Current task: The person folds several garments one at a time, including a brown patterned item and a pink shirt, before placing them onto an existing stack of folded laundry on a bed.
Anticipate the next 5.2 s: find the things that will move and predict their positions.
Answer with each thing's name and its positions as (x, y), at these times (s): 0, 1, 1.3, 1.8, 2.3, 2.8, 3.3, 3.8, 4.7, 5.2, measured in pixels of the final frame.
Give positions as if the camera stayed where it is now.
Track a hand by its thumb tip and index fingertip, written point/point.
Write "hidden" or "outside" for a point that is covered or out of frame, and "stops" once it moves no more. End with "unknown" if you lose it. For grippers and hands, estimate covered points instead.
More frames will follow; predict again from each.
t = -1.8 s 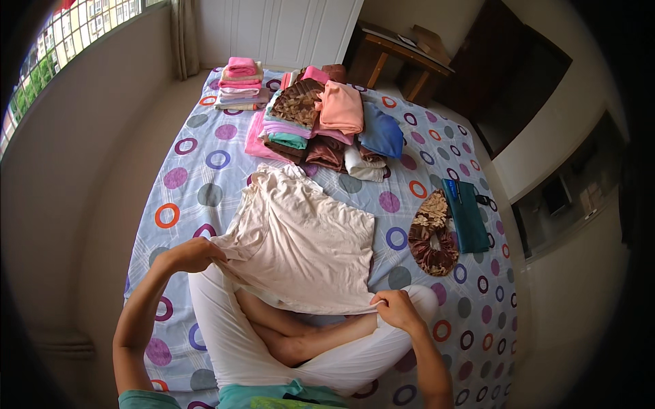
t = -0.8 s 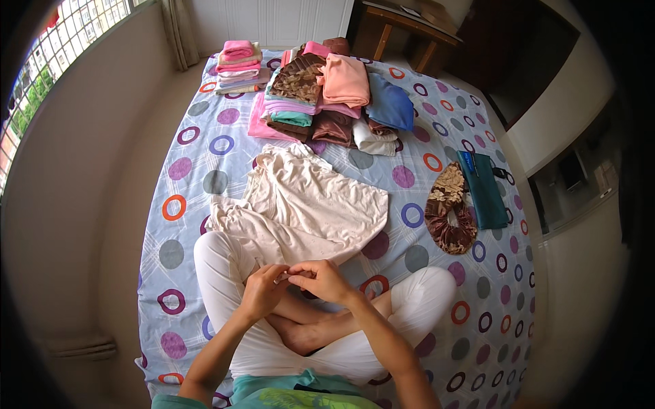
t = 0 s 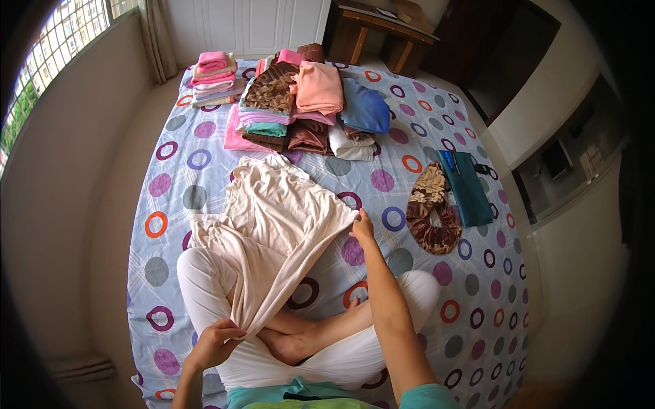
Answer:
off-white cloth: (276, 227) (272, 231) (274, 229) (273, 230) (251, 206) (285, 175) (265, 176) (283, 186) (308, 146) (303, 211)
left hand: (241, 342)/(244, 336) (245, 334)/(249, 327) (248, 332)/(251, 327) (249, 328)/(252, 321) (112, 190)/(118, 185) (96, 123)/(105, 120) (87, 124)/(98, 118) (116, 120)/(124, 118) (132, 133)/(145, 131) (201, 241)/(201, 237)
right hand: (355, 221)/(360, 209) (348, 226)/(353, 225) (350, 224)/(356, 217) (348, 223)/(351, 225) (435, 151)/(431, 152) (493, 130)/(490, 130) (519, 129)/(513, 126) (486, 138)/(481, 132) (492, 180)/(489, 176) (411, 260)/(410, 257)

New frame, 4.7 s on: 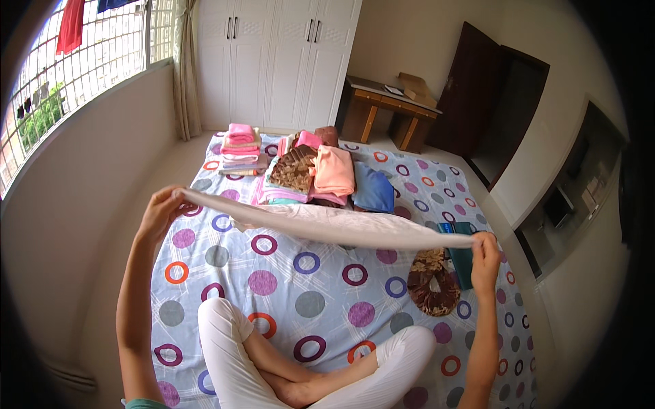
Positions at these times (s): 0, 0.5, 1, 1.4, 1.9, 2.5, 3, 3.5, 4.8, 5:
off-white cloth: (327, 225) (315, 279) (320, 270) (316, 288) (312, 293) (306, 297) (307, 302) (310, 303) (309, 295) (307, 298)
left hand: (181, 191)/(191, 192) (221, 295)/(220, 292) (216, 262)/(221, 263) (215, 305)/(217, 303) (255, 344)/(256, 331) (233, 271)/(234, 270) (250, 245)/(249, 237) (259, 244)/(254, 242) (278, 255)/(278, 240) (271, 269)/(269, 252)
right hand: (477, 245)/(475, 242) (412, 322)/(411, 320) (418, 315)/(416, 313) (403, 346)/(403, 343) (397, 358)/(396, 356) (398, 314)/(395, 313) (377, 268)/(384, 265) (380, 265)/(384, 264) (353, 264)/(357, 251) (333, 277)/(337, 262)

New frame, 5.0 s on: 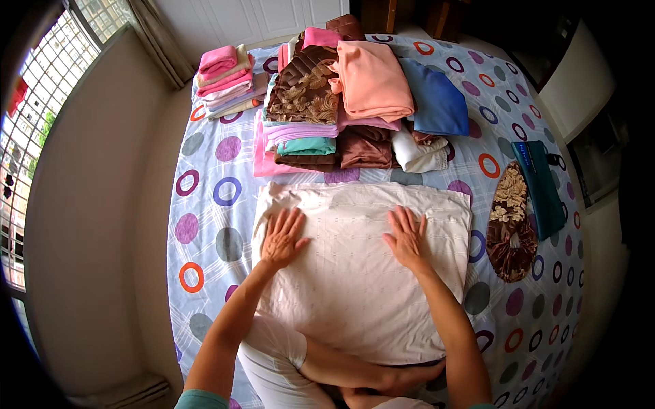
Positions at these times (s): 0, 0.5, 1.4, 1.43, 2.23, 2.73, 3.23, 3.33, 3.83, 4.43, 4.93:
off-white cloth: (360, 266) (366, 264) (374, 266) (367, 266) (372, 277) (366, 284) (354, 253) (354, 253) (349, 252) (349, 256) (354, 246)
left hand: (307, 239)/(299, 214) (274, 278)/(265, 255) (453, 372)/(439, 366) (454, 373)/(438, 366) (465, 380)/(452, 370) (268, 286)/(272, 274) (324, 287)/(326, 284) (327, 286)/(329, 284) (320, 272)/(329, 277) (323, 274)/(330, 273) (302, 267)/(313, 261)
right hand: (391, 234)/(396, 211) (427, 271)/(437, 252) (444, 336)/(449, 335) (445, 335)/(449, 334) (454, 340)/(454, 337) (445, 283)/(441, 271) (332, 288)/(332, 275) (338, 288)/(337, 274) (325, 293)/(325, 275) (360, 292)/(361, 271) (364, 309)/(370, 303)

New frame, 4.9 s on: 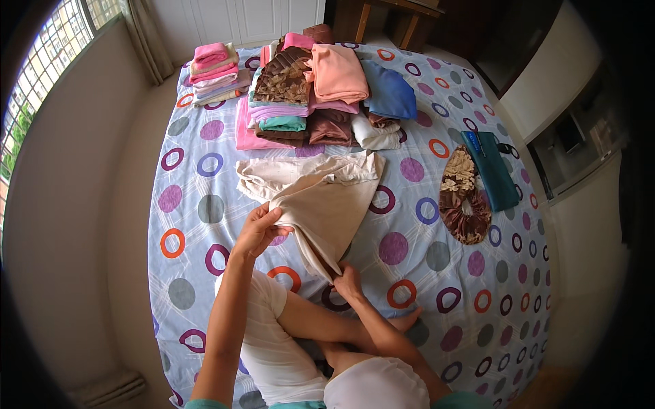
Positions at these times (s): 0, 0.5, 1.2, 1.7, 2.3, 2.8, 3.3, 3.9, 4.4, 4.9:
off-white cloth: (319, 202) (333, 154) (369, 186) (378, 166) (359, 244) (351, 254) stops
left hand: (278, 209)/(286, 207) (227, 124)/(247, 121) (264, 79)/(278, 84) (282, 173)/(294, 177) (313, 315)/(314, 311) (339, 257)/(338, 249) (310, 190)/(309, 190) (339, 218)/(334, 193) (344, 262)/(341, 237) (316, 332)/(335, 320)
right hand: (332, 270)/(336, 266) (452, 138)/(443, 118) (476, 85)/(461, 71) (499, 186)/(486, 166) (427, 316)/(418, 309) (397, 259)/(395, 249) (382, 180)/(382, 181) (351, 215)/(353, 193) (396, 228)/(396, 217) (365, 350)/(369, 327)

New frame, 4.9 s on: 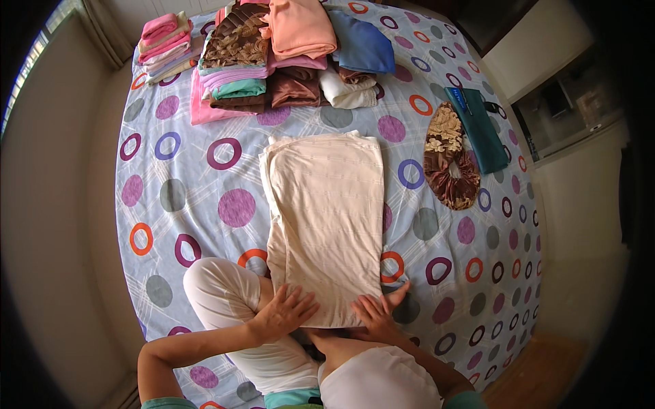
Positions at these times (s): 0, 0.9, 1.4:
off-white cloth: (325, 230) (328, 202) (324, 186)
left hand: (299, 318)/(318, 305) (288, 233)/(295, 227) (275, 160)/(268, 155)
right hand: (353, 331)/(355, 306) (397, 242)/(393, 232) (370, 159)/(372, 159)

